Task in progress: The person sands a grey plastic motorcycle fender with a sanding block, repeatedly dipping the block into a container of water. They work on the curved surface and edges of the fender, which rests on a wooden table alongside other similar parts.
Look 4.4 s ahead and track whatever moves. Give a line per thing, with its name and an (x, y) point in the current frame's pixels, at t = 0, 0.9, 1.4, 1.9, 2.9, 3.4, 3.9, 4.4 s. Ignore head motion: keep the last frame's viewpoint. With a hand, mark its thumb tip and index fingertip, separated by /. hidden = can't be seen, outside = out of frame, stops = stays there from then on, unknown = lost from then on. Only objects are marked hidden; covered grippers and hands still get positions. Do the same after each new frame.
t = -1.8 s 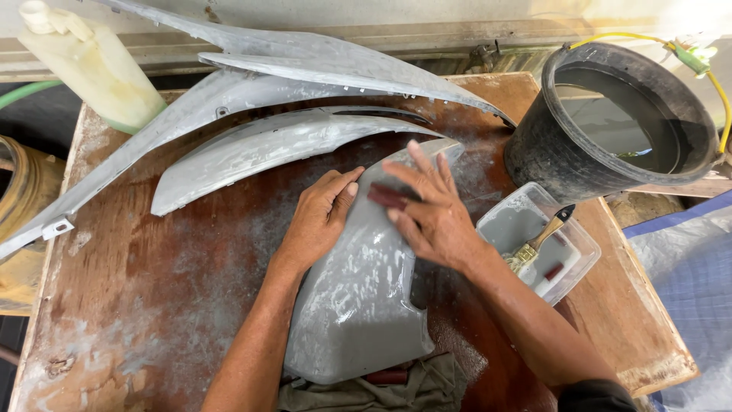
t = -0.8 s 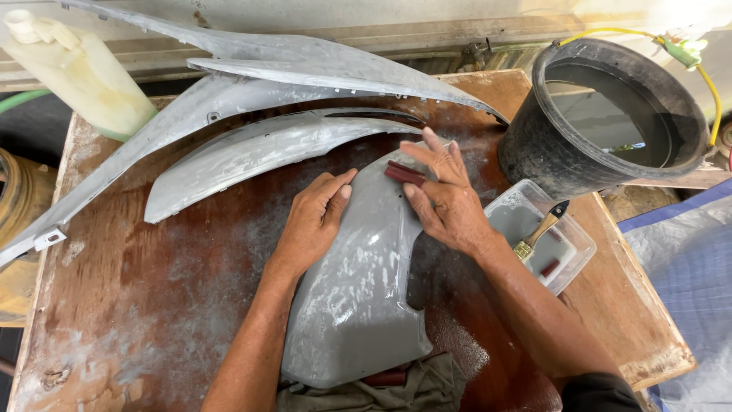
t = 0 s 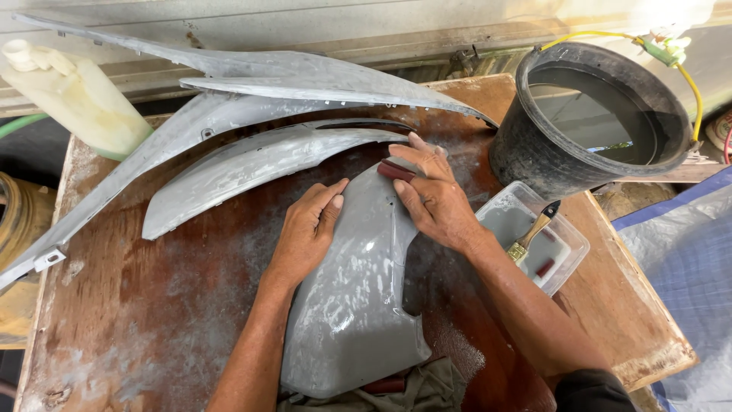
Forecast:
dark red sanding block: (398, 172) (383, 167) (387, 162) (416, 166) (408, 214) (410, 231) (406, 251) (400, 284)
right hand: (397, 180)/(398, 203) (381, 174)/(391, 196) (387, 167)/(395, 187) (416, 175)/(407, 185) (412, 229)/(391, 204) (413, 246)/(391, 223) (408, 265)/(385, 245) (406, 297)/(382, 285)

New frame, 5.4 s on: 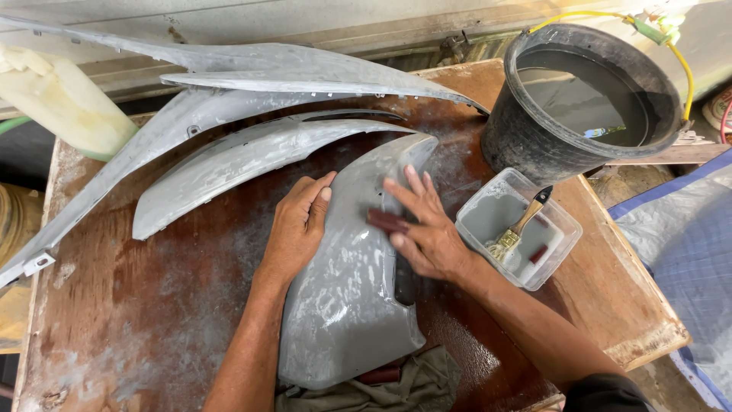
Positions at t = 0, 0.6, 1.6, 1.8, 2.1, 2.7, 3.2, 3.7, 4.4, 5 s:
dark red sanding block: (387, 222) (375, 266) (369, 237) (372, 219) (359, 222) (356, 214) (358, 199) (370, 180) (354, 243) (368, 220)
right hand: (393, 235)/(372, 219) (377, 280)/(362, 270) (371, 252)/(371, 247) (374, 231)/(374, 231) (361, 237)/(368, 236) (357, 224)/(368, 231) (358, 210)/(361, 212) (370, 191)/(384, 207) (360, 260)/(362, 256) (368, 231)/(372, 232)

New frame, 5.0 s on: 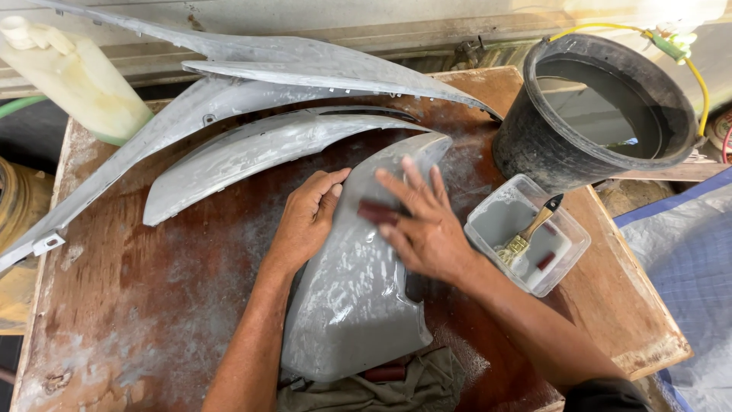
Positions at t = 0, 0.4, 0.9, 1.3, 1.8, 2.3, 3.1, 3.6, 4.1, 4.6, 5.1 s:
short wide grey plastic fender: (359, 264) (361, 264) (363, 262) (356, 249) (356, 249) (356, 249) (356, 249) (357, 254) (371, 259) stops
dark red sanding block: (379, 214) (375, 216) (432, 206) (503, 218) (501, 223) (500, 214) (511, 213) (482, 200) (401, 259) (396, 258) (390, 257)
left hand: (336, 188)/(349, 174) (337, 188)/(350, 174) (363, 198)/(369, 172) (502, 268)/(505, 237) (508, 257)/(488, 244) (505, 251)/(486, 241) (502, 248)/(488, 247) (430, 225)/(442, 203) (357, 205)/(341, 179) (352, 202)/(346, 179) (345, 203)/(349, 181)
right hand: (378, 225)/(381, 226) (376, 229)/(381, 233) (431, 220)/(424, 219) (501, 233)/(511, 238) (502, 237)/(504, 237) (505, 240)/(507, 237) (504, 221)/(516, 235) (484, 210)/(474, 224) (403, 275)/(401, 265) (400, 272)/(390, 261) (390, 271)/(383, 261)

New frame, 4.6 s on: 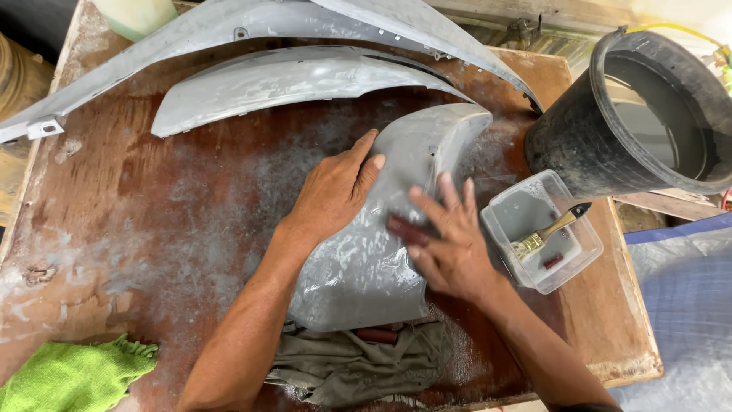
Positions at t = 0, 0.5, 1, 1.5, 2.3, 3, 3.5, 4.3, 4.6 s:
dark red sanding block: (406, 230) (402, 228) (394, 226) (394, 214) (373, 229) (374, 210) (370, 193) (392, 157) (393, 154)
left hand: (377, 161)/(372, 135) (371, 159)/(377, 138) (369, 156)/(377, 141) (370, 158)/(378, 145) (366, 160)/(377, 156) (365, 160)/(376, 159) (339, 130)/(370, 158) (333, 125)/(372, 156) (331, 126)/(373, 158)
right hand: (409, 246)/(397, 232) (400, 242)/(392, 231) (388, 240)/(374, 221) (392, 230)/(382, 212) (373, 241)/(365, 227) (367, 226)/(378, 226) (369, 210)/(380, 210) (391, 169)/(401, 174) (392, 167)/(403, 174)

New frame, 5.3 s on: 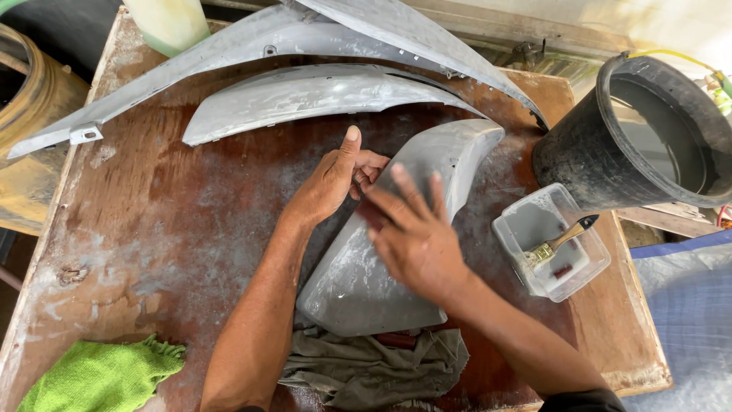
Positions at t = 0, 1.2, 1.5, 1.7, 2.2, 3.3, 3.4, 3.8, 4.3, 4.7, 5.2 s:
short wide grey plastic fender: (388, 235) (388, 232) (388, 233) (386, 233) (385, 232) (388, 234) (389, 234) (388, 228) (404, 217) stops
dark red sanding block: (373, 215) (326, 272) (350, 238) (349, 236) (383, 201) (417, 178) (406, 200) (419, 200) (408, 245) (398, 280) (405, 282)
left hand: (351, 132)/(387, 166) (345, 132)/(395, 170) (348, 132)/(396, 172) (353, 131)/(389, 165) (352, 130)/(388, 162) (379, 171)/(385, 166) (377, 172)/(385, 166) (386, 175)/(387, 160) (396, 157)/(398, 154) stops
right hand: (366, 230)/(375, 234) (325, 286)/(314, 267) (345, 252)/(336, 233) (346, 251)/(348, 242) (379, 216)/(392, 221) (418, 196)/(414, 187) (405, 215)/(396, 201) (423, 215)/(417, 209) (406, 255)/(396, 242) (403, 293)/(392, 281) (409, 295)/(408, 292)

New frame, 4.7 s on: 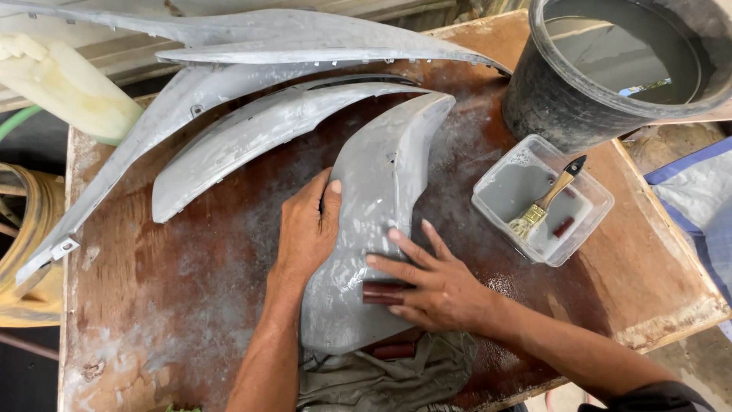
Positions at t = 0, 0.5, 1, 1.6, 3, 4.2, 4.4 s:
dark red sanding block: (384, 294) (394, 292) (408, 318) (420, 324) (437, 320) (436, 279) (446, 280)
right hand: (391, 306)/(381, 296) (397, 307)/(403, 300) (415, 331)/(409, 321) (428, 336)/(420, 325) (452, 330)/(431, 322) (440, 296)/(425, 290) (446, 290)/(445, 295)

